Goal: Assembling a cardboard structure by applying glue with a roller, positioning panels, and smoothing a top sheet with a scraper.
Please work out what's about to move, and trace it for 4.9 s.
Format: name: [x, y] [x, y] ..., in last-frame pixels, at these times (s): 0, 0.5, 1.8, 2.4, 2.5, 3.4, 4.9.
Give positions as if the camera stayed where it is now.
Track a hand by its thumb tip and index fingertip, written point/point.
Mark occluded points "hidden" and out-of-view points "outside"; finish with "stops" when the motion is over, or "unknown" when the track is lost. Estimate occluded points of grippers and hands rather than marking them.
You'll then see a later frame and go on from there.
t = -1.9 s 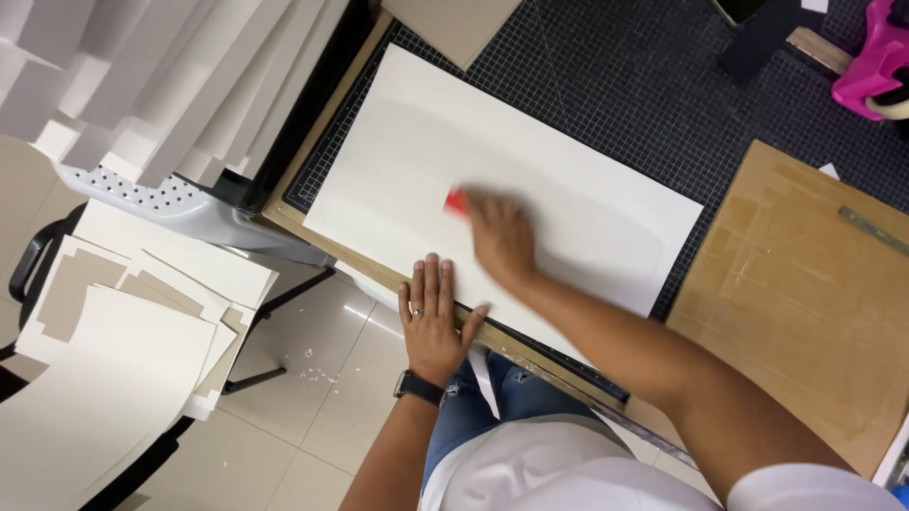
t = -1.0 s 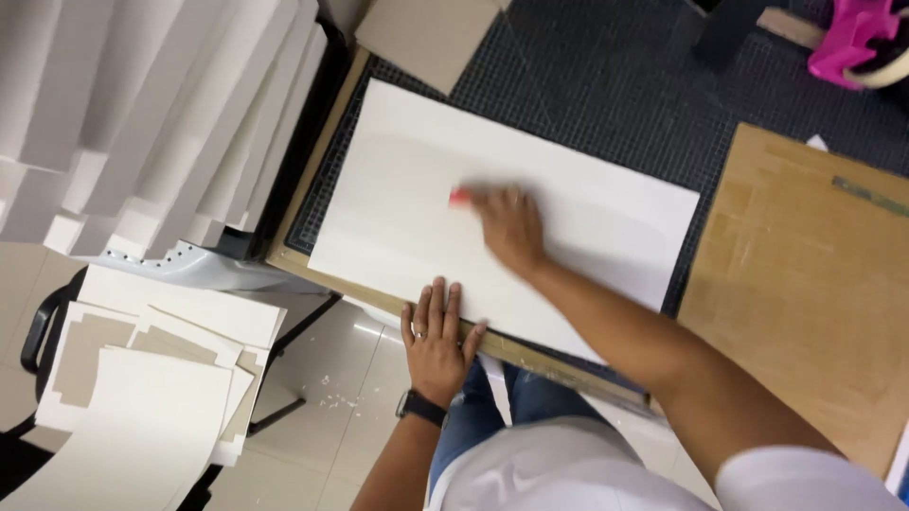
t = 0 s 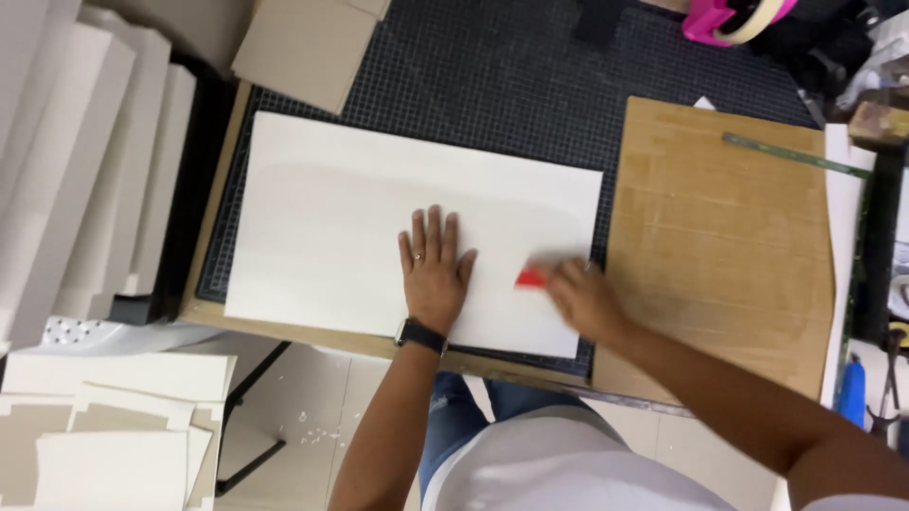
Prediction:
red plastic scraper: [533, 277] [545, 195] [449, 182] [340, 161] [327, 158] [436, 187] [323, 204]
left hand: [475, 252]/[452, 215] [492, 252]/[454, 208] [359, 202]/[306, 180] [356, 203]/[304, 181] [353, 205]/[304, 182] [350, 204]/[303, 184] [477, 268]/[448, 233]
right hand: [543, 288]/[540, 280] [556, 205]/[550, 182] [462, 192]/[453, 165] [357, 176]/[345, 145] [341, 172]/[331, 142] [447, 190]/[428, 178] [329, 196]/[314, 196]

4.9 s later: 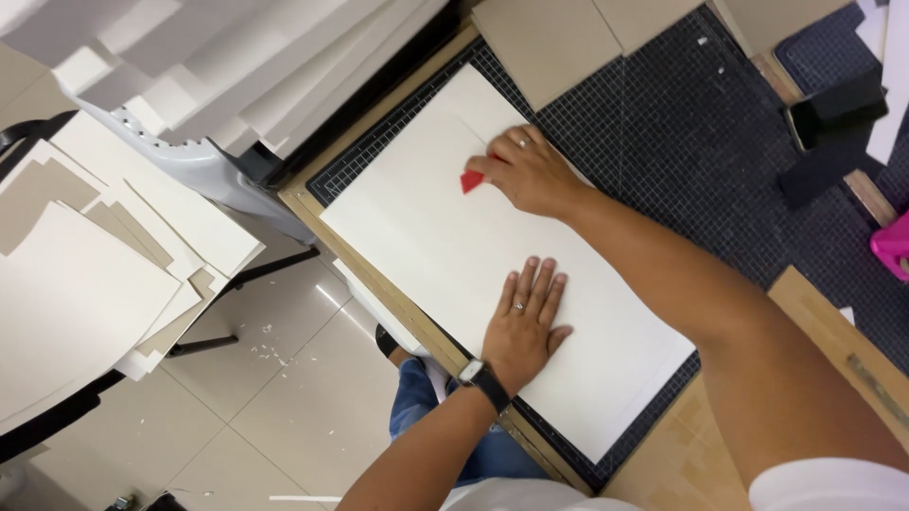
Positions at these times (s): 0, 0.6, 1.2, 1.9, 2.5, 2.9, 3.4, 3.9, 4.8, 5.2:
red plastic scraper: [473, 179] [490, 225] [474, 254] [460, 286] [372, 162] [471, 80] [458, 76] [448, 86] [401, 139] [411, 108]
left hand: [572, 329]/[564, 278] [573, 336]/[562, 281] [571, 336]/[560, 284] [563, 346]/[552, 309] [549, 342]/[540, 296] [519, 317]/[515, 265] [501, 262]/[474, 204] [532, 225]/[510, 166] [530, 224]/[510, 174] [528, 227]/[508, 186]
right hand: [483, 176]/[470, 166] [503, 219]/[491, 211] [485, 250]/[477, 244] [469, 282]/[462, 278] [390, 168]/[369, 140] [483, 95]/[480, 60] [471, 87]/[462, 58] [457, 86]/[449, 70] [410, 136]/[394, 127] [422, 117]/[401, 96]

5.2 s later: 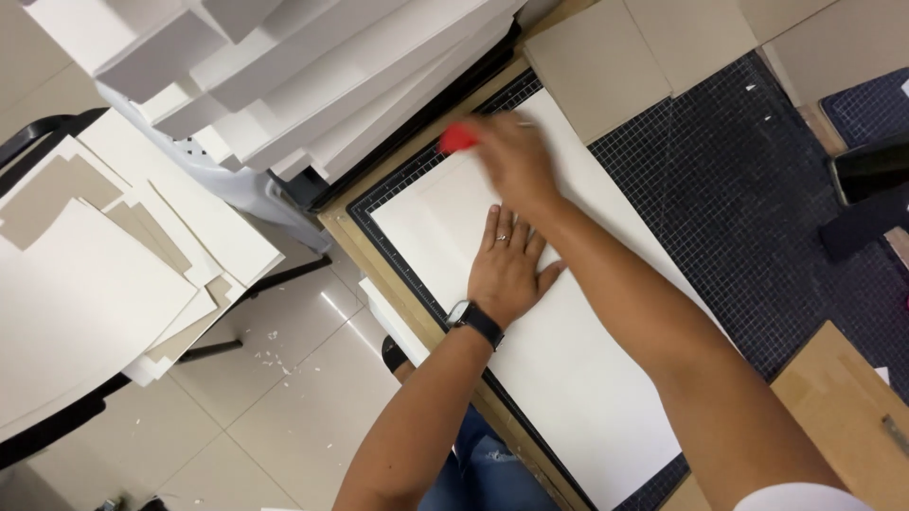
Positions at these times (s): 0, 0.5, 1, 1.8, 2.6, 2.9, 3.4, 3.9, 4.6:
red plastic scraper: [457, 139] [528, 119] [538, 140] [616, 238] [542, 260] [560, 243] [583, 279] [660, 404] [527, 275]
left hand: [566, 266]/[547, 221] [564, 264]/[546, 215] [564, 267]/[546, 216] [497, 259]/[475, 201] [462, 304]/[492, 275] [457, 307]/[486, 276] stops
right hand: [467, 149]/[449, 127] [531, 133]/[538, 103] [538, 157]/[549, 124] [603, 253]/[634, 238] [540, 278]/[548, 260] [559, 260]/[571, 241] [576, 297]/[588, 290] [641, 407]/[678, 418] [514, 290]/[536, 272]

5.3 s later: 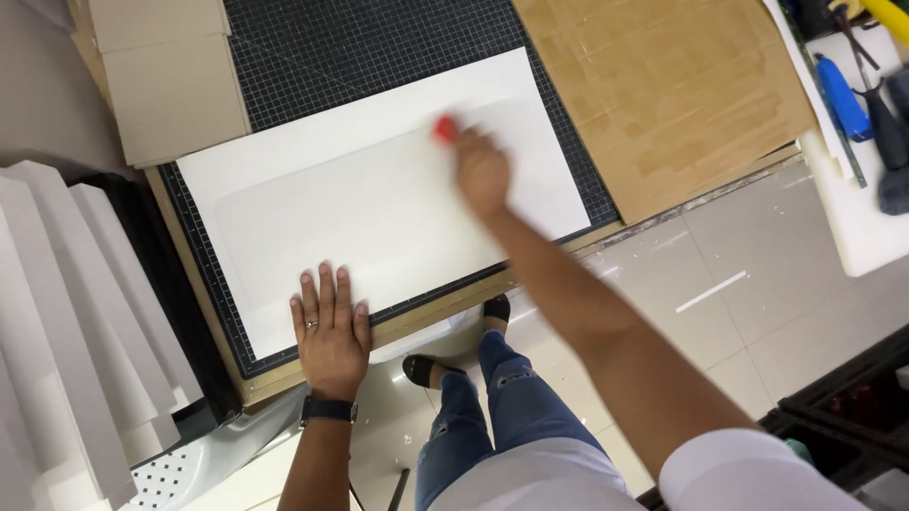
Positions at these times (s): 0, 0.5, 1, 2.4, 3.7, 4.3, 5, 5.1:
red plastic scraper: [446, 131] [532, 126] [522, 70] [427, 200] [272, 278] [348, 273] [542, 201] [550, 195]
left hand: [363, 305]/[345, 270] [472, 209]/[461, 176] [523, 169]/[500, 129] [474, 285]/[455, 249] [318, 352]/[287, 325] [325, 349]/[289, 325] [330, 352]/[296, 324] [322, 352]/[293, 321]
right hand: [466, 155]/[463, 137] [542, 143]/[538, 117] [525, 83]/[523, 52] [440, 203]/[425, 190] [281, 289]/[278, 273] [362, 273]/[347, 264] [550, 203]/[545, 188] [561, 197]/[552, 185]

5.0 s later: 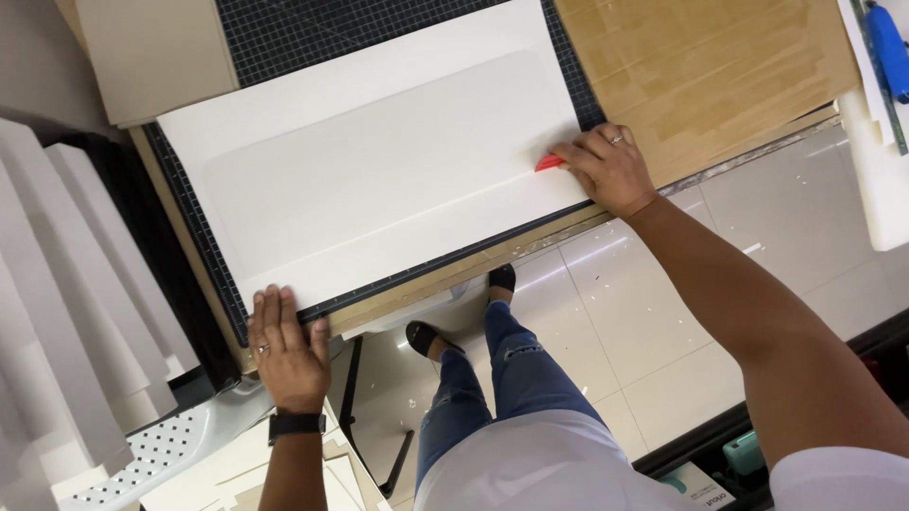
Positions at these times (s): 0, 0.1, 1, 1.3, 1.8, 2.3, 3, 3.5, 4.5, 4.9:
red plastic scraper: [550, 162] [559, 155] [528, 3] [526, 61] [563, 71] [549, 70] [511, 38] [510, 42] [545, 57] [577, 128]
left hand: [324, 318]/[289, 289] [315, 319]/[284, 287] [521, 152]/[504, 107] [534, 126]/[511, 85] [542, 103]/[520, 60] [541, 105]/[520, 62] [537, 106]/[535, 73] [542, 102]/[535, 71] [541, 111]/[524, 73] [539, 127]/[536, 90]
right hand: [558, 165]/[554, 148] [571, 158]/[561, 144] [539, 13]/outside [540, 72]/[532, 46] [558, 90]/[575, 53] [544, 89]/[568, 56] [527, 42]/[504, 20] [527, 44]/[500, 29] [542, 79]/[562, 43] [584, 147]/[596, 114]

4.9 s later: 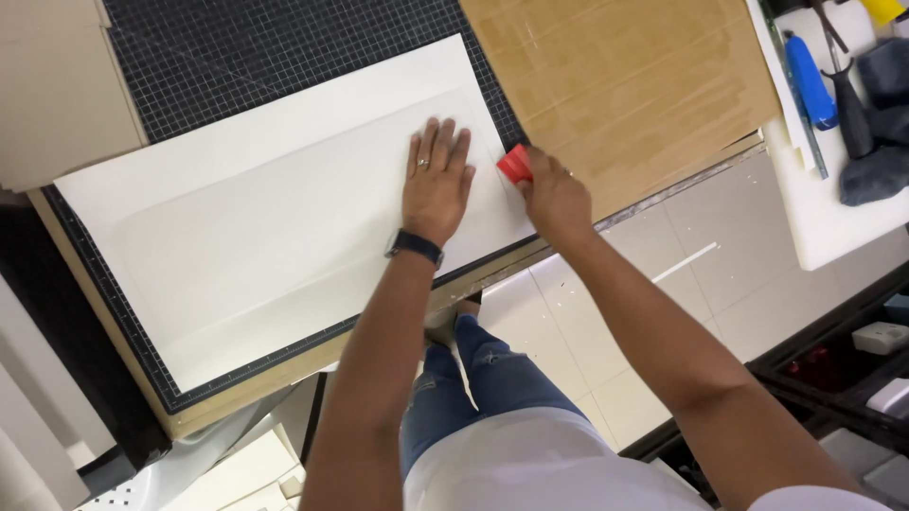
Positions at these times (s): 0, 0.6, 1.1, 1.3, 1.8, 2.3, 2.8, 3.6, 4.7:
red plastic scraper: [514, 165] [486, 213] [481, 211] [490, 167] [300, 238] [259, 191] [275, 269] [218, 236] [114, 239]
left hand: [474, 168]/[469, 131] [412, 181]/[405, 142] [409, 185]/[404, 145] [399, 226]/[384, 185] [369, 315]/[339, 279] [332, 331]/[298, 298] [325, 331]/[291, 301] [331, 334]/[293, 305] [285, 344]/[242, 317]
right hand: [522, 183]/[532, 151] [504, 209]/[500, 210] [504, 214]/[485, 205] [500, 179]/[484, 150] [328, 238]/[291, 225] [290, 197]/[247, 175] [300, 260]/[259, 256] [241, 244]/[238, 233] [149, 238]/[98, 222]

